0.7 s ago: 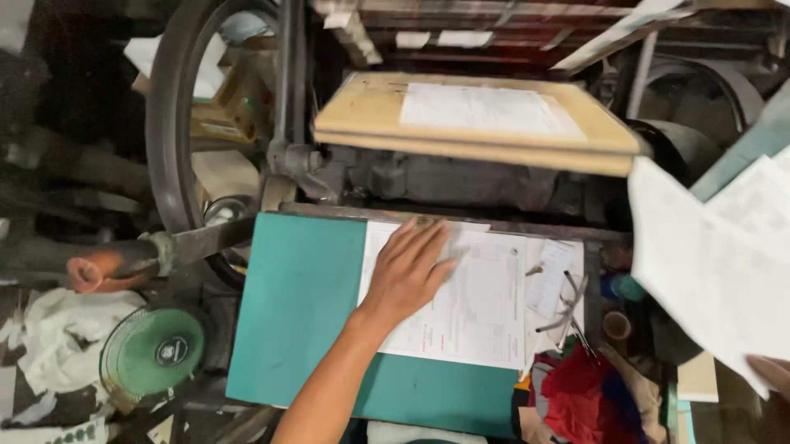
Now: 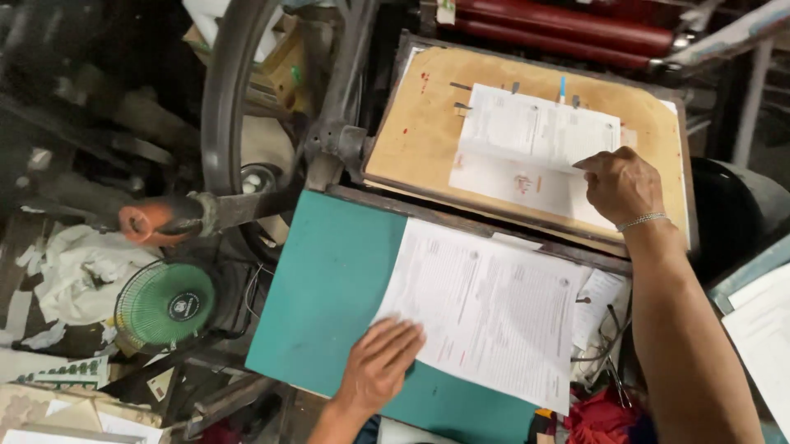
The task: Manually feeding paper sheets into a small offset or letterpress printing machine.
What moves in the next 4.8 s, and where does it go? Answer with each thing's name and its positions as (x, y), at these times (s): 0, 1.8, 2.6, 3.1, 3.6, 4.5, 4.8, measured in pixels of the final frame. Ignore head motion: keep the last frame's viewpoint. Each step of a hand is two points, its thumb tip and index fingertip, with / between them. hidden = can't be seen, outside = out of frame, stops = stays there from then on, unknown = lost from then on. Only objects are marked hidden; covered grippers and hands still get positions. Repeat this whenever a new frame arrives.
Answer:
white printed form sheet: (537, 150) (534, 149) (479, 305) (479, 305) (479, 305) hidden hidden
white printed form sheet: (765, 345) (650, 236) (597, 124) (597, 124) (597, 124) (476, 310) (483, 311)
white printed form sheet: hidden outside outside outside (752, 329) (538, 149) (544, 149)
left hand: (406, 344)/(419, 332) (519, 226)/(508, 172) (425, 375)/(409, 305) (421, 359)/(408, 295) (480, 275)/(476, 241) (413, 355)/(401, 312) (420, 367)/(401, 306)
right hand: (590, 175)/(579, 169) (713, 324)/(694, 308) (638, 330)/(650, 310) outside outside/(760, 414) (585, 201)/(577, 179) (693, 341)/(729, 327)

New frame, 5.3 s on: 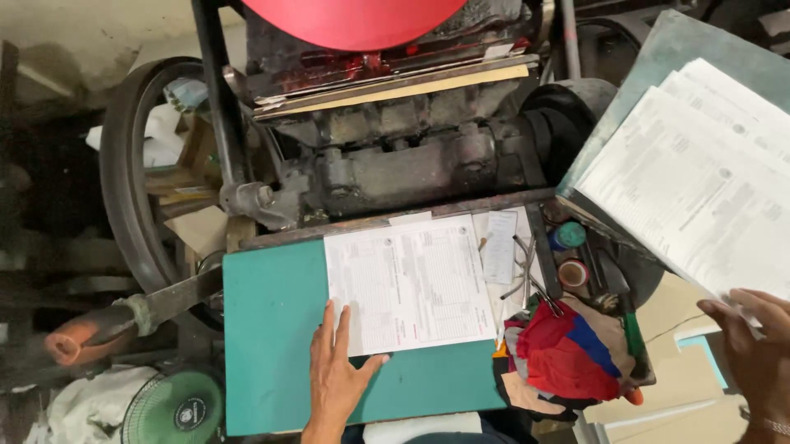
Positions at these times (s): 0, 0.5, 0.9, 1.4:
white printed form sheet: (392, 131) (394, 126) (402, 200) (389, 298)
white printed form sheet: (697, 197) (642, 216) (435, 156) (388, 142)
left hand: (384, 360)/(342, 307) (398, 252)/(378, 219) (378, 225)/(373, 200) (371, 366)/(337, 326)
right hand: (721, 305)/(736, 310) (660, 269)/(657, 260) (510, 177)/(494, 181) (437, 191)/(428, 171)

